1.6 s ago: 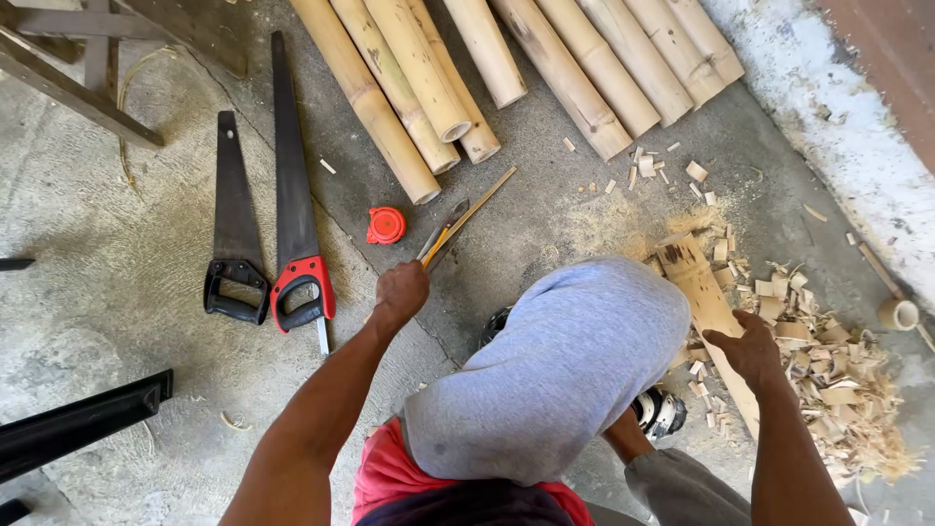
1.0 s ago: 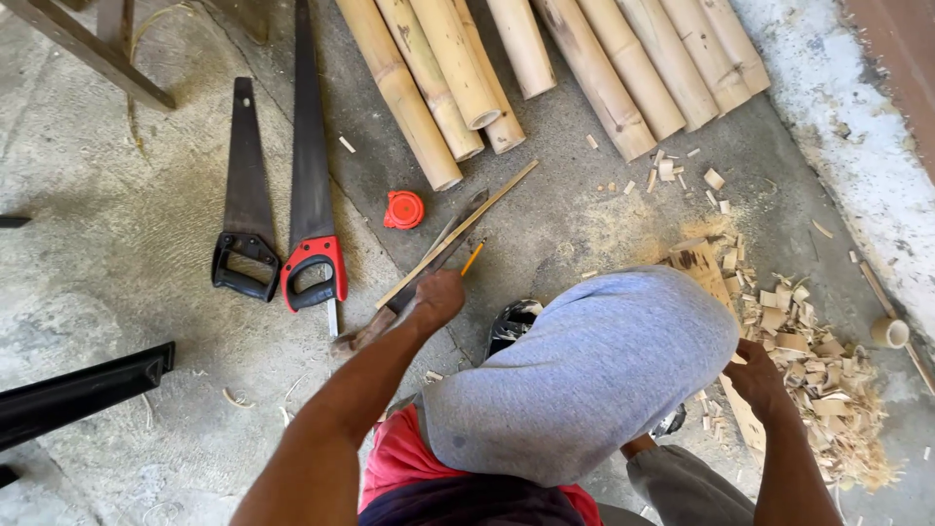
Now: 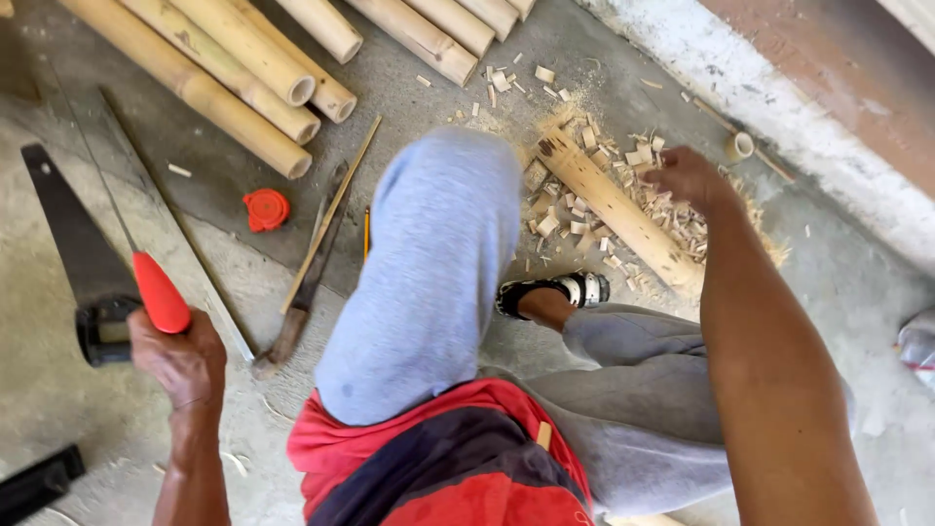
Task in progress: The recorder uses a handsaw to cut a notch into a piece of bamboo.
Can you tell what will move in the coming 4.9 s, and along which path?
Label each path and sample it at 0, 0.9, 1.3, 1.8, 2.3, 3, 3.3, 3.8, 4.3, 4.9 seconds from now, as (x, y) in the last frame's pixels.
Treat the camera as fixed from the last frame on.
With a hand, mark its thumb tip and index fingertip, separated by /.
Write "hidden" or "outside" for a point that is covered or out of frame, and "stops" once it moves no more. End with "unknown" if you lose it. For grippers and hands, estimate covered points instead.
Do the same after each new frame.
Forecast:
red-handled handsaw: (120, 219) (516, 42) (561, 41) (555, 56) (552, 73) (560, 80) (561, 73) (560, 79) (534, 119) (541, 106)
short bamboo piece with dark marks: (621, 213) (605, 199) (626, 180) (633, 154) stops
left hand: (195, 313)/(182, 321) (476, 154)/(461, 146) (498, 156)/(491, 143) (492, 170)/(484, 158) (494, 174)/(484, 164) (500, 183)/(489, 179) (503, 179)/(495, 172) (503, 188)/(492, 184) (468, 226)/(464, 210) (482, 212)/(475, 200)
right hand: (640, 175)/(665, 159) (561, 177)/(579, 146) (571, 161)/(585, 130) (566, 143)/(593, 107) (577, 143)/(592, 109) (566, 145)/(583, 116) (572, 106)/(583, 115) stops

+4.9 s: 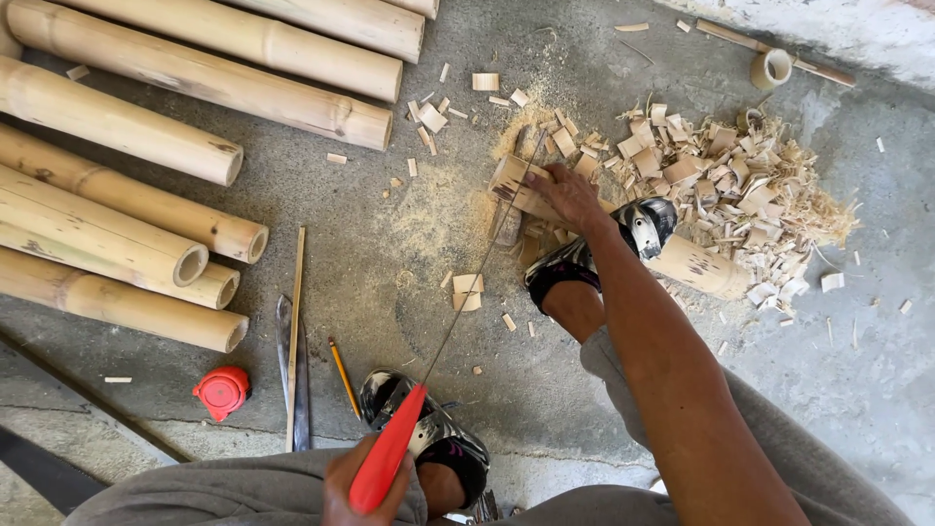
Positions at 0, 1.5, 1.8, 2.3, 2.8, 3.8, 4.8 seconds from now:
red-handled handsaw: (456, 314) (506, 192) (459, 298) (506, 187) (485, 237) (476, 263) (472, 274)
left hand: (411, 458)/(400, 442) (469, 322)/(460, 324) (414, 432)/(405, 422) (476, 310)/(466, 314) (445, 364)/(434, 365) (428, 400)/(421, 390) (427, 413)/(420, 401)
right hand: (527, 174)/(546, 171) (525, 208)/(527, 172) (524, 177)/(540, 176) (532, 230)/(547, 171) (527, 224)/(552, 177) (536, 219)/(554, 176) (531, 223)/(558, 172)

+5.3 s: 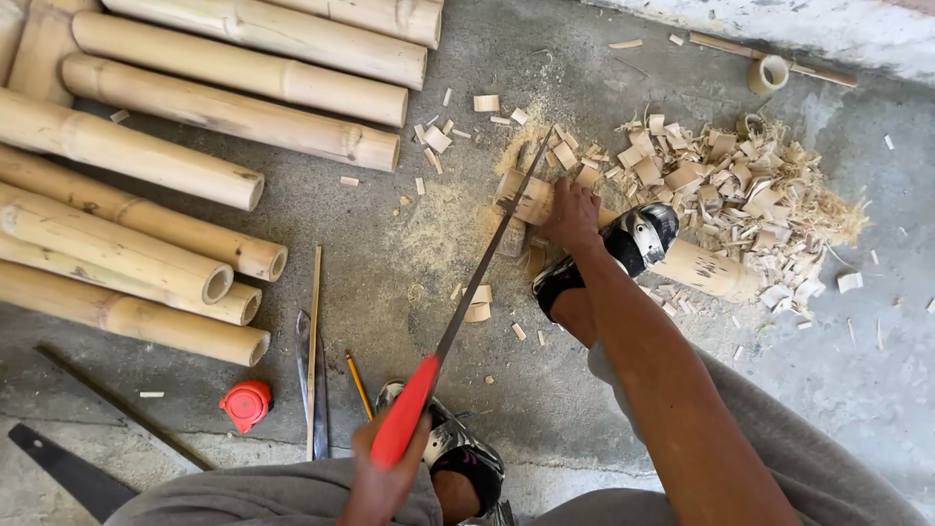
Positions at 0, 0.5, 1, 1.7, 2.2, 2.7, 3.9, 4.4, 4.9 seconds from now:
red-handled handsaw: (472, 286) (476, 272) (508, 207) (460, 316) (461, 316) (503, 213) (485, 269) (499, 221) (478, 216)
short bamboo piece with dark marks: (628, 237) (623, 235) (622, 238) (619, 239) (620, 238) (619, 240) (620, 238) (620, 238) (601, 228)
left hand: (425, 424)/(418, 408) (428, 403)/(421, 391) (469, 325)/(460, 330) (420, 448)/(414, 425) (424, 442)/(415, 424) (470, 333)/(461, 337) (449, 412)/(439, 406) (469, 336)/(459, 342) (453, 347)/(444, 351)

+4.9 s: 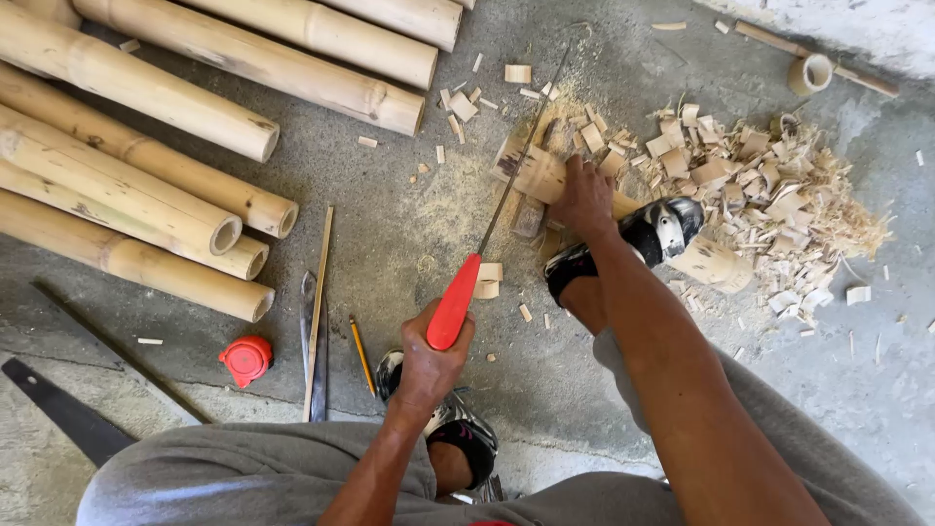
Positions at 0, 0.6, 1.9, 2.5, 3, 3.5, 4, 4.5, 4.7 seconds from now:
red-handled handsaw: (507, 190) (493, 220) (507, 178) (504, 190) (502, 189) (502, 183) (505, 186) (494, 215) (507, 171)
left hand: (469, 321)/(459, 325) (455, 352)/(446, 354) (476, 297)/(463, 304) (474, 325)/(467, 331) (473, 311)/(461, 321) (475, 313)/(468, 321) (484, 319)/(473, 326) (469, 344)/(462, 342) (486, 298)/(475, 305)

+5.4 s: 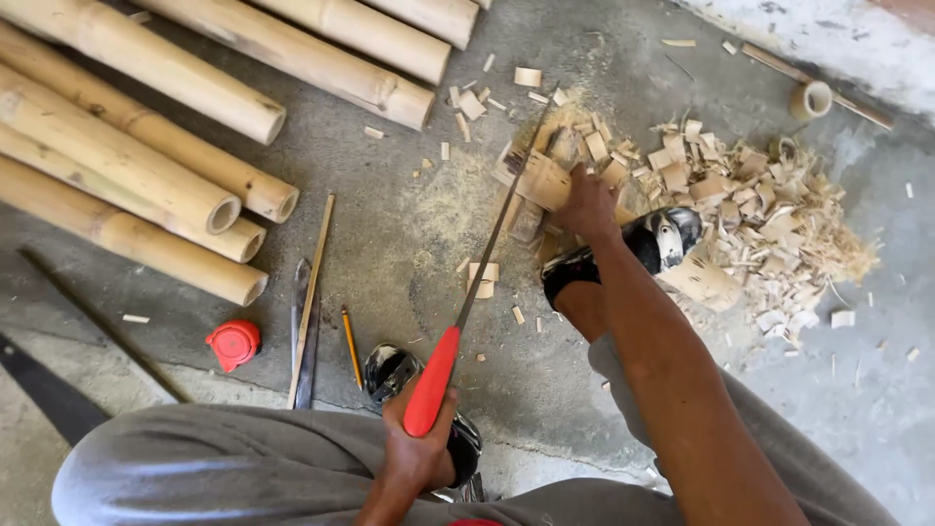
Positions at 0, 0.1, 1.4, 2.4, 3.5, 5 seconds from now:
red-handled handsaw: (488, 257) (491, 245) (464, 247) (481, 248) (502, 208) (489, 241)
left hand: (457, 382)/(451, 372) (460, 378)/(453, 370) (411, 382)/(400, 373) (428, 382)/(422, 376) (448, 335)/(437, 338) (438, 377)/(430, 373)

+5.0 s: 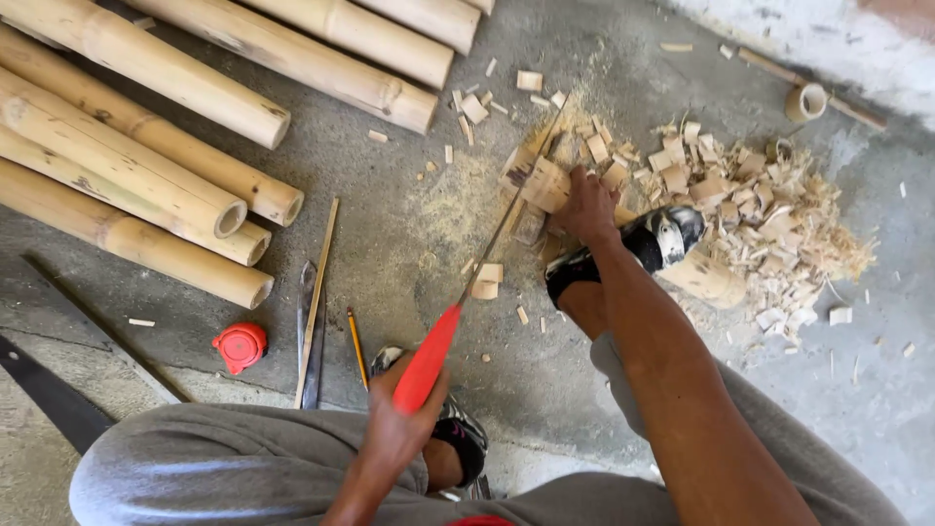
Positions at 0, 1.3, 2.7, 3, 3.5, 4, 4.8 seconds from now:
red-handled handsaw: (492, 243) (470, 290) (425, 244) (467, 248) (479, 251) (487, 258) (477, 286)
left hand: (446, 376)/(438, 372) (431, 425)/(422, 418) (394, 392)/(384, 388) (422, 385)/(409, 383) (432, 388)/(426, 377) (438, 387)/(430, 379) (425, 425)/(418, 413)
right hand: (560, 223)/(574, 181) (551, 222)/(571, 176) (550, 225)/(562, 164) (547, 223)/(566, 183) (553, 228)/(575, 181) (540, 178)/(561, 174) (541, 174)/(560, 174)

